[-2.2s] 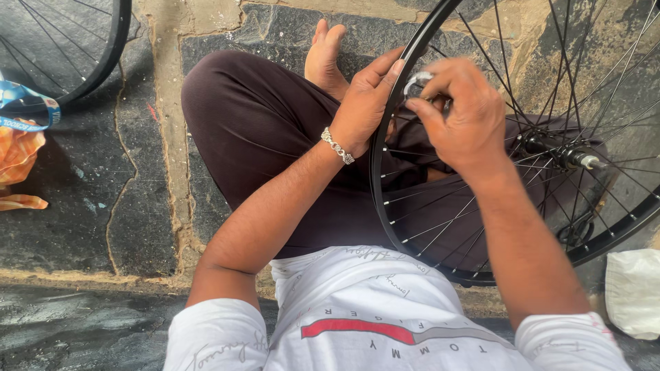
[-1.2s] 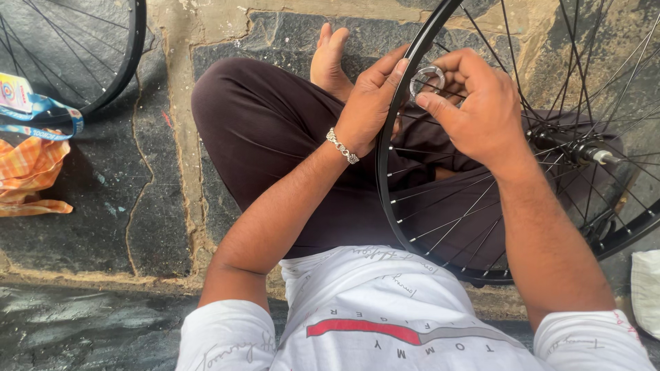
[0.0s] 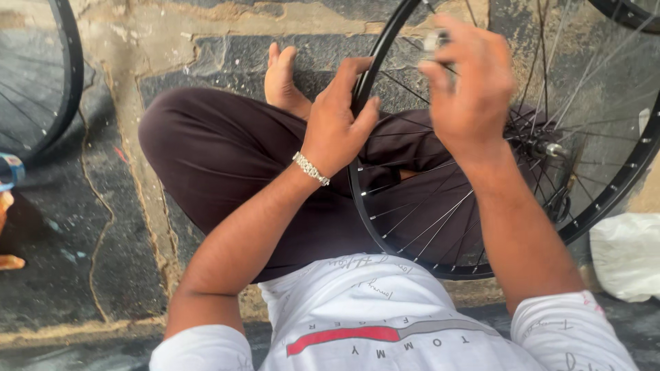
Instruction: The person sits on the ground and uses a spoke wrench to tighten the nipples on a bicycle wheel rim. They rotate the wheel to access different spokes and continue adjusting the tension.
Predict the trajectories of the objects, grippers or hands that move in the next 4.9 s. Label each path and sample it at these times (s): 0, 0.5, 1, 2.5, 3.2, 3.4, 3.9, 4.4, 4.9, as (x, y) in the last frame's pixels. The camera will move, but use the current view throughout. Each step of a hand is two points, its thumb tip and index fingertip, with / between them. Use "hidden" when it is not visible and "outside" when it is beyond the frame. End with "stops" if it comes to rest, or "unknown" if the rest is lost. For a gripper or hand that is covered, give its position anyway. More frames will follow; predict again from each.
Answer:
round silver spoke wrench: (435, 45) (394, 76) (393, 73) (397, 76) (394, 78) (399, 77) (391, 78) (400, 76) (397, 76)
right hand: (419, 65)/(444, 60) (403, 62)/(401, 67) (404, 55)/(398, 65) (393, 88)/(395, 75) (385, 87)/(396, 83) (392, 97)/(404, 81) (391, 84)/(398, 68) (395, 90)/(405, 84) (391, 96)/(400, 82)

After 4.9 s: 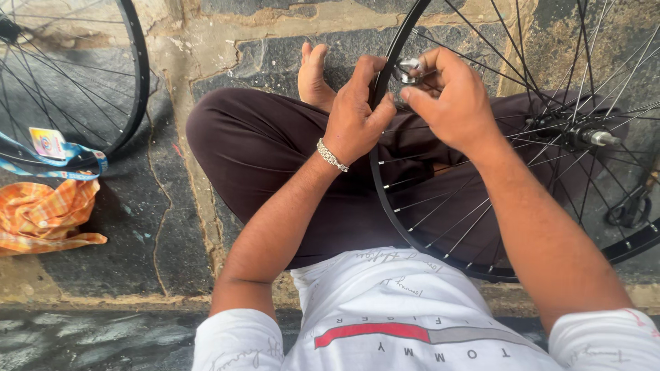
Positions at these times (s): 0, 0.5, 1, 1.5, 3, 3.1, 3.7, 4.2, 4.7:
right hand: (405, 91)/(415, 77) (411, 76)/(423, 56) (409, 78)/(414, 84) (407, 80)/(412, 68) (406, 85)/(410, 82) (400, 88)/(410, 83) (399, 84)/(413, 74) (408, 94)/(418, 77) (403, 88)/(412, 82)

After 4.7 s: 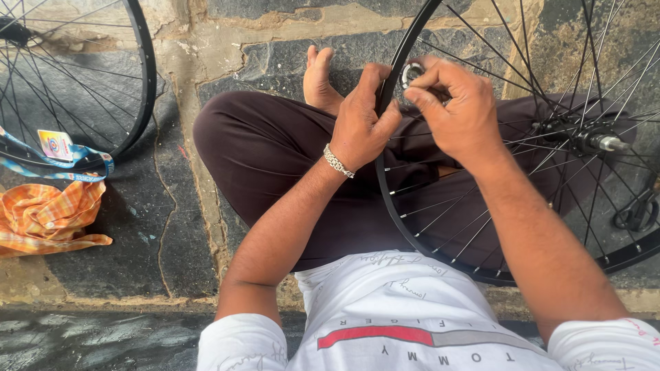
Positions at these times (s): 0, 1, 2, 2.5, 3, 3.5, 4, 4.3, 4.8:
black spoked bicycle wheel: (575, 136) (580, 141) (571, 133) (562, 133) (561, 137) (548, 138) (559, 140) (550, 142) (559, 137)
round silver spoke wrench: (414, 75) (420, 77) (438, 68) (398, 106) (399, 105) (388, 102) (402, 105) (395, 107) (402, 106)
left hand: (395, 105)/(389, 76) (396, 108)/(393, 74) (383, 94)/(393, 67) (377, 82)/(391, 62) (377, 85)/(408, 94) (376, 83)/(407, 81) (383, 80)/(411, 83) (381, 83)/(409, 91) (379, 85)/(407, 86)
right hand: (408, 92)/(417, 85) (408, 93)/(417, 79) (445, 71)/(447, 68) (403, 97)/(405, 95) (403, 89)/(404, 97) (391, 117)/(393, 106) (398, 122)/(413, 107) (400, 126)/(406, 106) (404, 108)/(416, 109)

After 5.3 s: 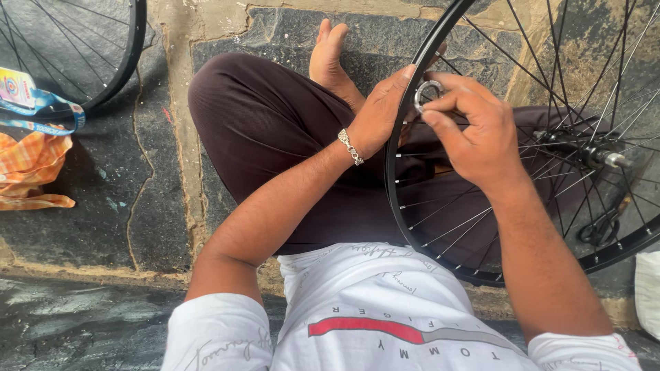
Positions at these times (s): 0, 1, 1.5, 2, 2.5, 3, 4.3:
right hand: (426, 116)/(434, 110) (431, 115)/(439, 104) (425, 108)/(442, 100) (428, 118)/(436, 111) (432, 100)/(441, 91) (427, 117)/(439, 96) (429, 104)/(454, 90)

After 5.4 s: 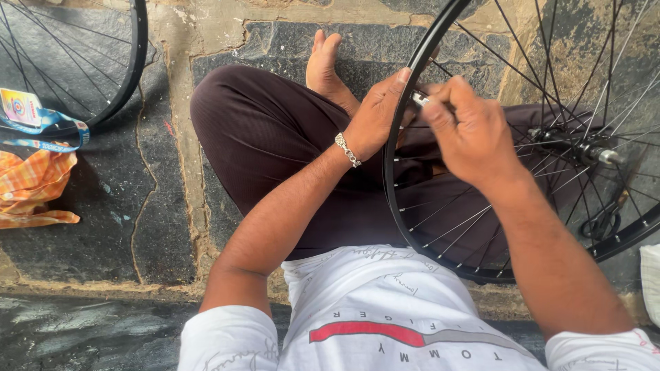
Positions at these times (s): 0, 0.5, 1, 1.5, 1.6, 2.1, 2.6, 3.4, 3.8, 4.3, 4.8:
black spoked bicycle wheel: (572, 146) (574, 145) (586, 151) (581, 147) (579, 147) (581, 147) (580, 144) (563, 151) (562, 149) (565, 145) (566, 145)
round silver spoke wrench: (420, 99) (426, 96) (457, 59) (457, 58) (456, 58) (467, 48) (435, 82) (427, 71) (422, 75) stops
left hand: (402, 74)/(429, 77) (405, 67)/(425, 73) (419, 112)/(426, 53) (420, 107)/(427, 45) (419, 106)/(424, 46) (422, 104)/(425, 42) (407, 83)/(417, 47) (402, 66)/(412, 37) (402, 66)/(410, 36) (404, 67)/(409, 32) (404, 65)/(410, 31)
right hand: (422, 109)/(436, 109) (420, 95)/(432, 84) (444, 66)/(441, 70) (436, 72)/(462, 51) (443, 70)/(461, 51) (474, 36)/(475, 32) (433, 89)/(448, 81) (429, 75)/(432, 67) (431, 67)/(432, 59) (430, 62)/(427, 58) (432, 67)/(431, 59)

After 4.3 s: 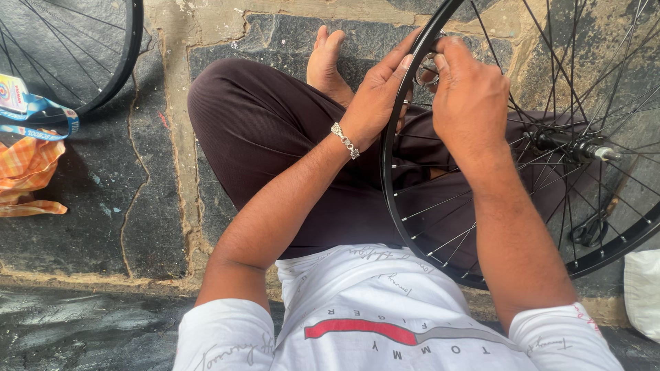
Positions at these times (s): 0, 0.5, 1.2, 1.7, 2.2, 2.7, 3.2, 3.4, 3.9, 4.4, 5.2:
black spoked bicycle wheel: (567, 144) (568, 144) (573, 145) (571, 145) (572, 148) (570, 139) (576, 132) (581, 137) (560, 143) (566, 157) (562, 154)
round silver spoke wrench: (429, 71) (428, 70) (430, 76) (431, 79) (424, 79) (418, 74) (422, 72) (434, 69) (464, 67) (425, 92) (422, 92)
left hand: (411, 61)/(418, 28) (411, 59)/(419, 26) (409, 61)/(416, 30) (410, 65)/(419, 33) (411, 63)/(418, 31) (400, 64)/(407, 35) (394, 67)/(402, 38) (396, 58)/(405, 33) (391, 78)/(401, 56) (404, 78)/(415, 49) (401, 76)/(412, 51)
right hand: (439, 56)/(435, 53) (440, 61)/(440, 53) (419, 87)/(433, 54) (424, 91)/(426, 70) (427, 86)/(429, 70) (422, 81)/(429, 62) (420, 84)/(434, 73) (431, 85)/(449, 61) (463, 76)/(471, 62) (432, 80)/(434, 78) (420, 100)/(439, 90)

